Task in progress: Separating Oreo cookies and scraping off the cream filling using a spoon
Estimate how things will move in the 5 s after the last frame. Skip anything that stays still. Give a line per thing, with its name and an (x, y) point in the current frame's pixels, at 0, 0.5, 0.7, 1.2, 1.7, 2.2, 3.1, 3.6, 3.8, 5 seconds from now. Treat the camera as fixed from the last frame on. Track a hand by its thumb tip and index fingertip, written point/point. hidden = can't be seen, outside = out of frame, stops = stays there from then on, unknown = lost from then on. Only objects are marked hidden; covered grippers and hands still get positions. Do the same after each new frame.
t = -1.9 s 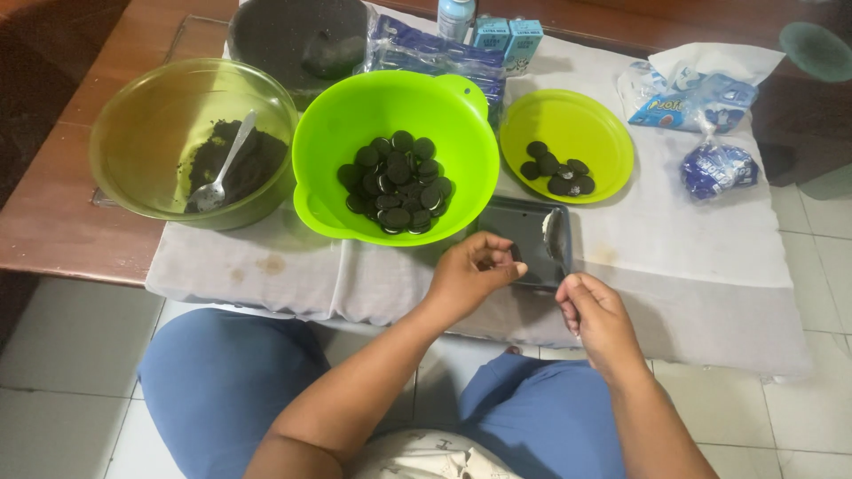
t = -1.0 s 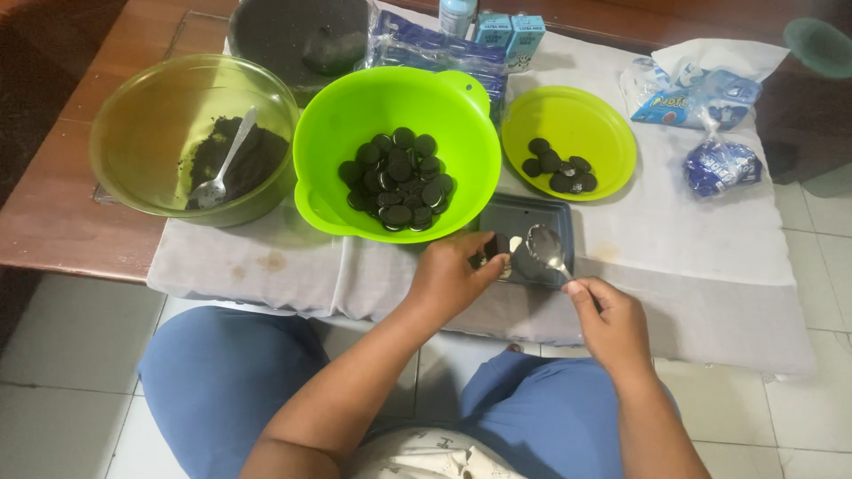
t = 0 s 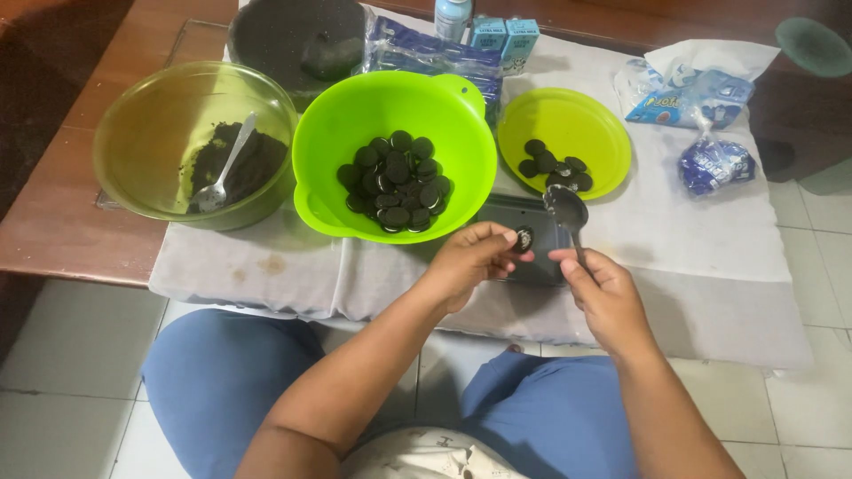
dark metal spoon: (571, 228) (602, 145) (600, 136) (578, 190) (578, 192) (600, 191) (574, 212) (615, 198) (623, 158) (531, 267)
Oreo half with cream streaks: (522, 239) (566, 183) (565, 168) hidden hidden hidden hidden hidden hidden hidden
Oreo half with cream: hidden hidden hidden hidden hidden (530, 154) (550, 230) (546, 226) (534, 233) (506, 239)
plain Oreo wafer: hidden hidden hidden hidden hidden hidden (555, 229) (571, 216) (586, 186) (562, 183)
left hand: (513, 236)/(516, 240) (537, 238)/(533, 228) (490, 199)/(492, 175) (408, 160)/(407, 161) (421, 159)/(420, 162) (531, 152)/(527, 143) (554, 230)/(547, 222) (546, 226)/(547, 221) (533, 236)/(535, 227) (511, 258)/(500, 224)
right hand: (565, 261)/(551, 253) (584, 187)/(582, 186) (588, 163)/(587, 163) (591, 225)/(568, 222) (586, 228)/(565, 223) (581, 228)/(570, 216) (563, 239)/(561, 231) (590, 225)/(580, 226) (602, 195)/(595, 196) (555, 302)/(539, 295)

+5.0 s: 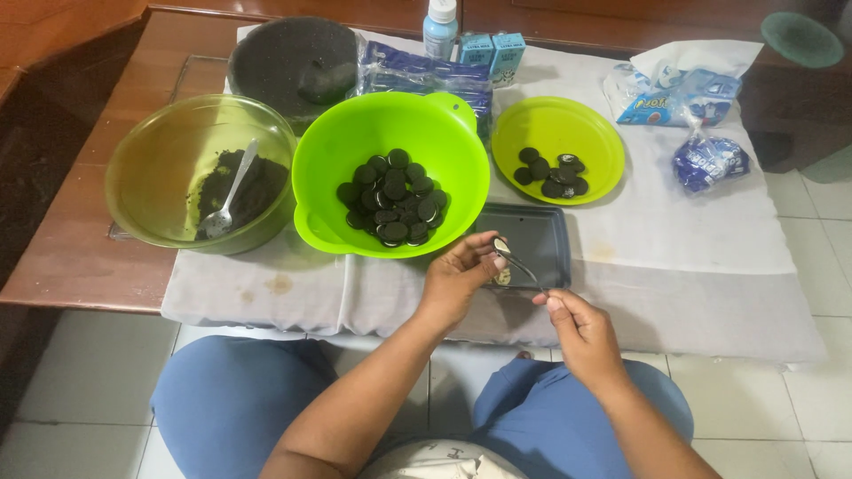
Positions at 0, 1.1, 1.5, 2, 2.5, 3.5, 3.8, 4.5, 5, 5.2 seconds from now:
dark metal spoon: (527, 273) (526, 265) (523, 273) (541, 271) (536, 269) (555, 226) (573, 221) (588, 183) (600, 146) (595, 154)
Oreo half with cream: (501, 246) (514, 266) (506, 256) (485, 268) (485, 254) (544, 256) (541, 261) (553, 225) (587, 191) (587, 191)
left hand: (506, 264)/(494, 232) (517, 283)/(510, 263) (510, 268)/(505, 252) (493, 285)/(487, 260) (490, 273)/(489, 254) (534, 259)/(529, 210) (531, 262)/(530, 215) (532, 237)/(518, 214) (499, 264)/(470, 204) (486, 268)/(487, 234)
right hand: (552, 306)/(536, 300) (549, 289)/(533, 300) (546, 300)/(532, 309) (561, 297)/(556, 290) (559, 298)/(551, 295) (578, 255)/(560, 262) (591, 249)/(565, 257) (564, 227)/(569, 224) (588, 176)/(596, 171) (587, 181)/(590, 176)

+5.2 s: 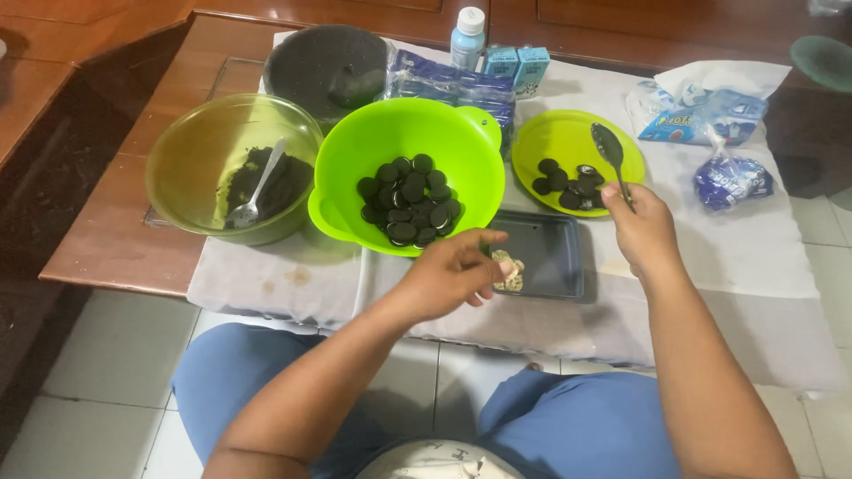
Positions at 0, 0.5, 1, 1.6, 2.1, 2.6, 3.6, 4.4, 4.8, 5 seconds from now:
dark metal spoon: (616, 165) (675, 183) (663, 192) (595, 239) (630, 233) (731, 203) (588, 225) (544, 271) (554, 266) (549, 272)
Oreo half with cream: hidden hidden (489, 163) (561, 237) (575, 239) (654, 210) (549, 262) (519, 249) (533, 252) (528, 249)
plain Oreo wafer: hidden hidden (489, 162) (557, 236) (559, 237) (586, 206) hidden (572, 200) stops
left hand: (502, 271)/(504, 239) (424, 190)/(420, 193) (494, 179)/(487, 153) (562, 254)/(557, 230) (564, 258)/(561, 227) (591, 223)/(589, 188) (547, 287)/(545, 241) (529, 269)/(517, 235) (543, 274)/(532, 241) (538, 267)/(528, 235)
right hand: (608, 191)/(611, 187) (653, 220)/(650, 208) (636, 228)/(633, 214) (560, 260)/(564, 244) (592, 249)/(591, 241) (668, 220)/(670, 219) (560, 265)/(557, 262) (570, 306)/(555, 309) (577, 300)/(560, 303) (575, 307)/(557, 310)

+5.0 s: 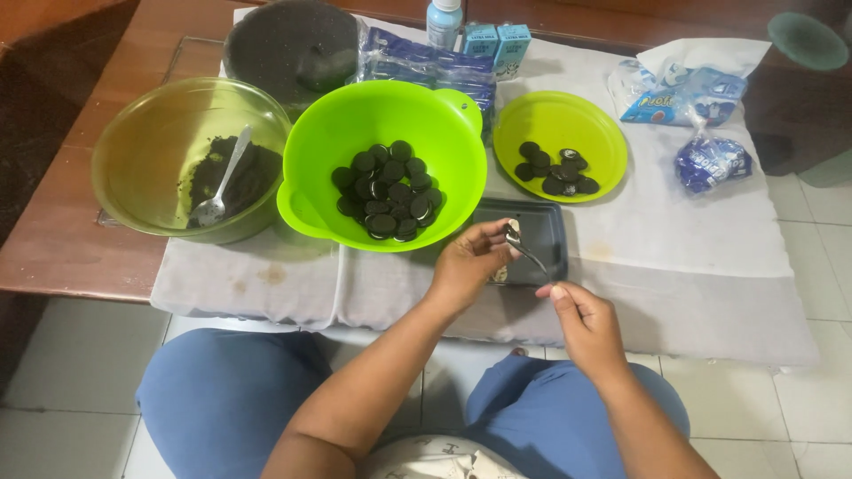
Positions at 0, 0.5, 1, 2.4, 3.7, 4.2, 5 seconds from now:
dark metal spoon: (532, 258) (535, 251) (529, 256) (524, 263) (533, 269) (558, 224) (586, 134)
Oreo half with cream: (511, 236) (513, 239) (508, 245) (510, 254) (473, 259) (526, 251) (568, 155)
left hand: (522, 254)/(511, 221) (522, 260)/(508, 224) (516, 268)/(504, 234) (509, 270)/(503, 254) (476, 276)/(471, 252) (514, 248)/(516, 249) (419, 168)/(425, 162)
right hand: (558, 293)/(541, 296) (559, 289)/(541, 294) (555, 290)/(537, 294) (544, 288)/(536, 310) (561, 294)/(552, 300) (549, 260)/(542, 252) (586, 158)/(590, 160)

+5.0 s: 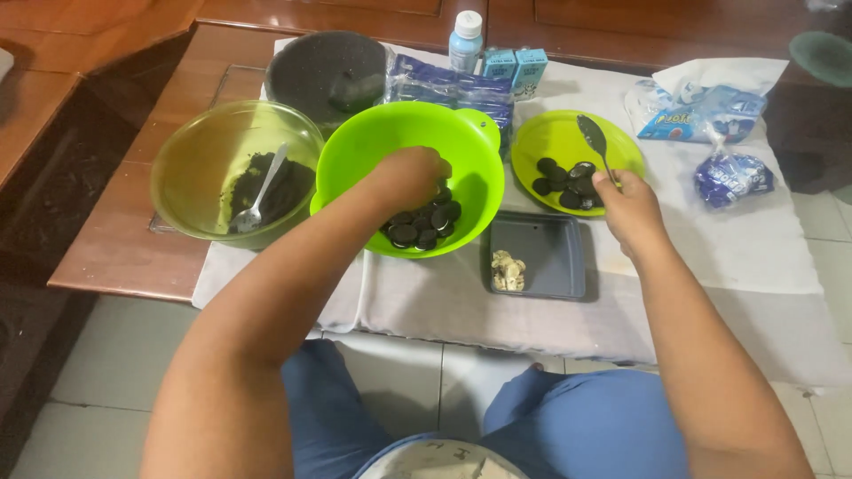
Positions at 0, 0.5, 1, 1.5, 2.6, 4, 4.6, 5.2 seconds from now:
dark metal spoon: (600, 152) (605, 213) (622, 224) (587, 238) (689, 204) (571, 248) (554, 259) (553, 262)
Oreo half with cream: hidden hidden (543, 230) (560, 250) (626, 220) (536, 248) stops
plain Oreo wafer: hidden hidden (543, 229) (556, 247) (572, 175) hidden hidden hidden
left hand: (436, 183)/(443, 178) (433, 196)/(443, 190) (547, 254)/(542, 215) (563, 262)/(556, 242) (580, 183)/(571, 164) (542, 266)/(531, 235) (542, 261)/(530, 234) (536, 268)/(527, 243)
right hand: (600, 175)/(605, 177) (599, 246)/(582, 245) (582, 254)/(582, 243) (567, 270)/(569, 261) (633, 230)/(639, 229) (587, 267)/(562, 272) (575, 293)/(559, 294) (570, 291)/(552, 296)

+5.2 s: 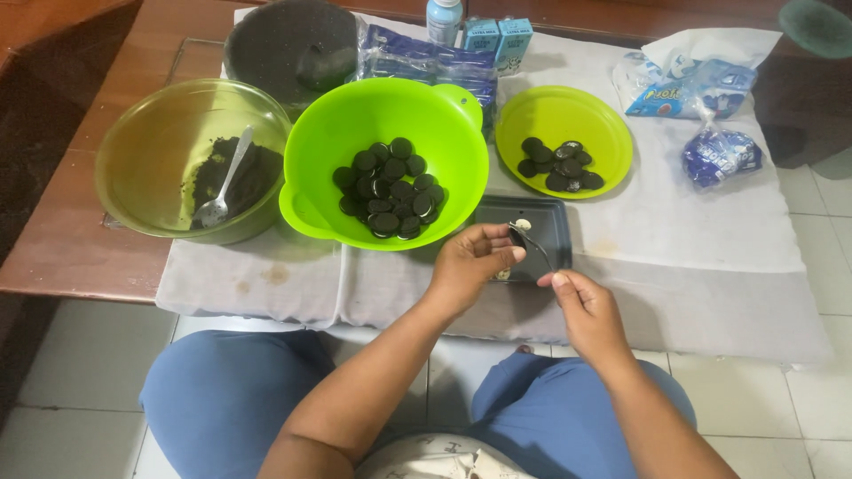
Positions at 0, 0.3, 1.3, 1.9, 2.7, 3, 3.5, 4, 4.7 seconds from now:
dark metal spoon: (538, 249) (541, 258) (560, 257) (529, 247) (565, 209) (561, 221) (578, 212) (601, 142) (591, 189)
Oreo half with cream: (515, 237) (510, 248) (497, 253) (468, 261) (543, 253) (544, 247) (543, 248) (578, 182) (593, 146)
left hand: (521, 257)/(511, 231) (512, 271)/(506, 241) (505, 269)/(499, 240) (474, 280)/(467, 254) (539, 273)/(530, 214) (538, 259)/(534, 209) (544, 273)/(544, 212) (463, 188)/(465, 158) (426, 205)/(422, 191)
right hand: (556, 279)/(537, 284) (559, 277)/(546, 298) (580, 278)/(567, 293) (557, 270)/(551, 262) (572, 237)/(555, 250) (575, 237)/(553, 259) (566, 244)/(559, 255) (585, 184)/(585, 183) (583, 219)/(580, 208)

